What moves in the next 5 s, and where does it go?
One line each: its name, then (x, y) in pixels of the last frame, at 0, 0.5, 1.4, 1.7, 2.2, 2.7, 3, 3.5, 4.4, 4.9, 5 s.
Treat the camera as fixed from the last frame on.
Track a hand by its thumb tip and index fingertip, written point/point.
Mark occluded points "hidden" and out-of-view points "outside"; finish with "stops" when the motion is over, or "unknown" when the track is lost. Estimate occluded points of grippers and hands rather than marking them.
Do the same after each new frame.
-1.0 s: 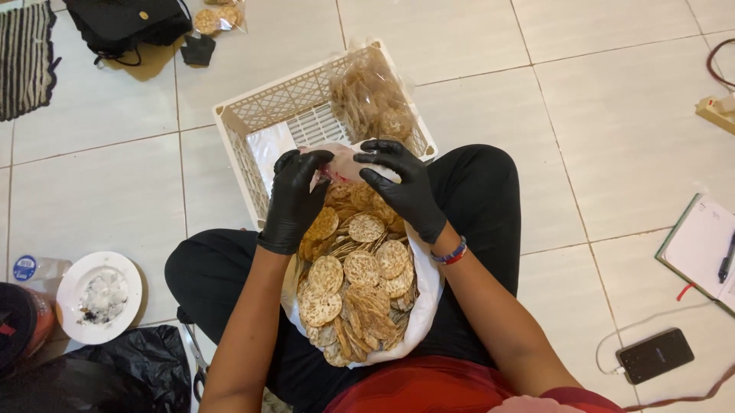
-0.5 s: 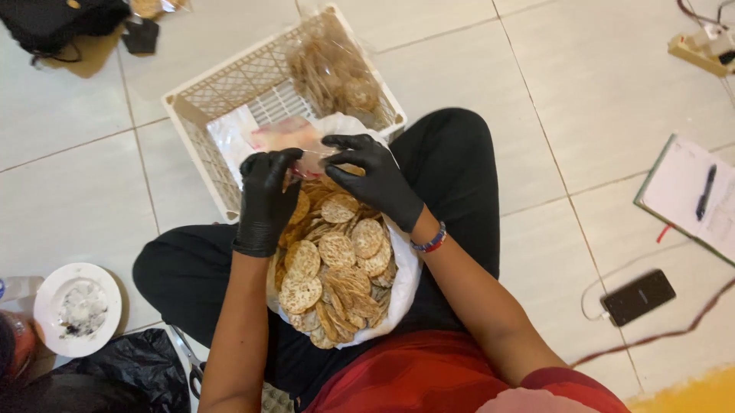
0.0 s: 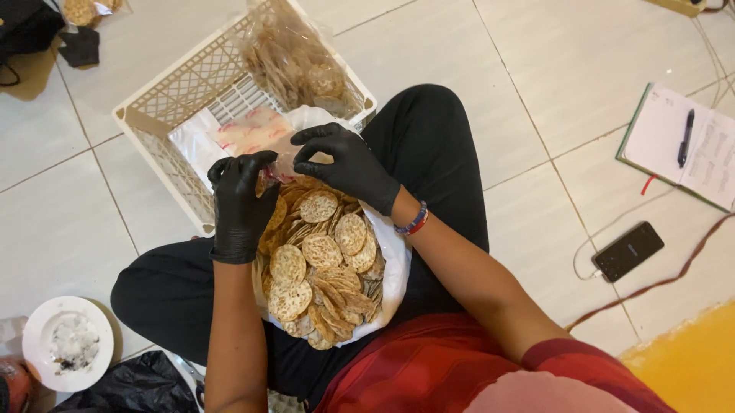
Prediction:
pack of plastic bags with pink print: (260, 140) (261, 138) (205, 127) stops
small clear plastic bag: hidden (275, 154) (261, 118) (274, 139) (289, 172) (262, 199) (284, 208) (297, 207) (303, 174) (369, 195) (380, 197)
left hand: (274, 186)/(270, 158) (264, 175)/(260, 150) (221, 132)/(223, 108) (185, 156)/(252, 122) (241, 203)/(229, 198) (291, 205)/(276, 229) (306, 216)/(297, 233) (317, 220)/(311, 216) (292, 189)/(287, 188) (368, 199)/(374, 205) (377, 204)/(383, 216)
right hand: (290, 165)/(295, 162) (288, 156)/(292, 149) (303, 75)/(295, 79) (333, 97)/(324, 102) (338, 131)/(341, 128) (294, 206)/(287, 186) (300, 219)/(301, 192) (312, 198)/(306, 187) (332, 176)/(331, 159) (390, 188)/(391, 177) (397, 190)/(400, 181)

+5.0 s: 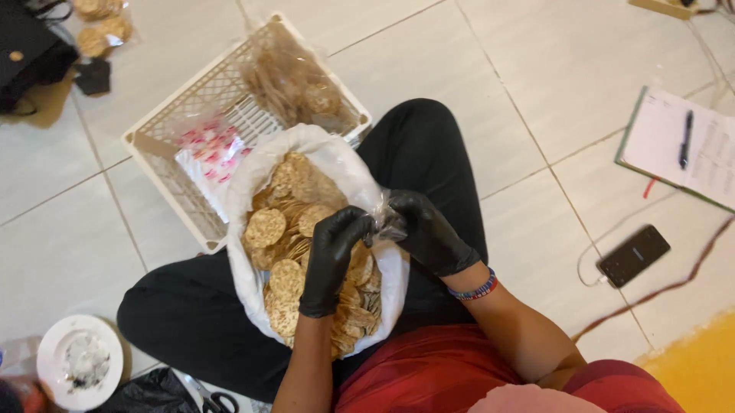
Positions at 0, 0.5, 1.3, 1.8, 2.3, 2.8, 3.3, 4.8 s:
small clear plastic bag: (370, 210) (377, 209) (348, 211) (281, 218) (281, 208) (257, 189) (219, 172) (235, 153)
left hand: (366, 217)/(373, 229) (392, 223)/(371, 235) (347, 233)/(331, 223) (279, 234)/(261, 222) (278, 239)/(263, 207) (252, 219)/(231, 179) (210, 177)/(185, 154) (224, 164)/(215, 160)
right hand: (386, 203)/(390, 193) (396, 218)/(411, 214) (361, 222)/(362, 191) (308, 227)/(288, 184) (299, 185)/(288, 161) (271, 193)/(246, 151) (240, 189)/(215, 153) (250, 152)/(237, 130)

